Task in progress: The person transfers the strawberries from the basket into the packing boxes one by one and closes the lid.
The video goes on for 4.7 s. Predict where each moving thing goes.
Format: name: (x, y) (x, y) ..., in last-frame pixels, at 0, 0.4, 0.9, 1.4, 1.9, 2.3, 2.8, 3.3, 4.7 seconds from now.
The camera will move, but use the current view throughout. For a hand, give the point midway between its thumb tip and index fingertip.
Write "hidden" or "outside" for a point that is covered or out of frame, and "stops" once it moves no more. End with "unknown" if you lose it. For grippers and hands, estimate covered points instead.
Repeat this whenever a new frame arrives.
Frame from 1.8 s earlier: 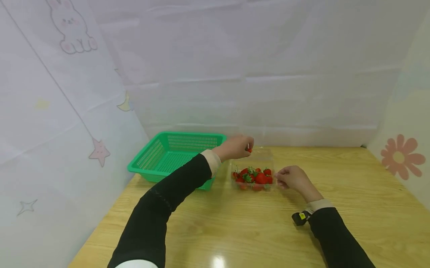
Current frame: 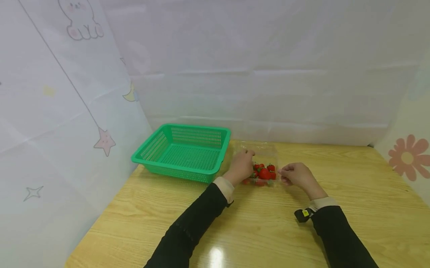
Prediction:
left hand: (257, 160) (245, 156) unknown
right hand: (284, 173) (284, 173) (284, 172) (284, 172) (286, 154) (283, 153) (281, 150) (287, 139) (290, 166)

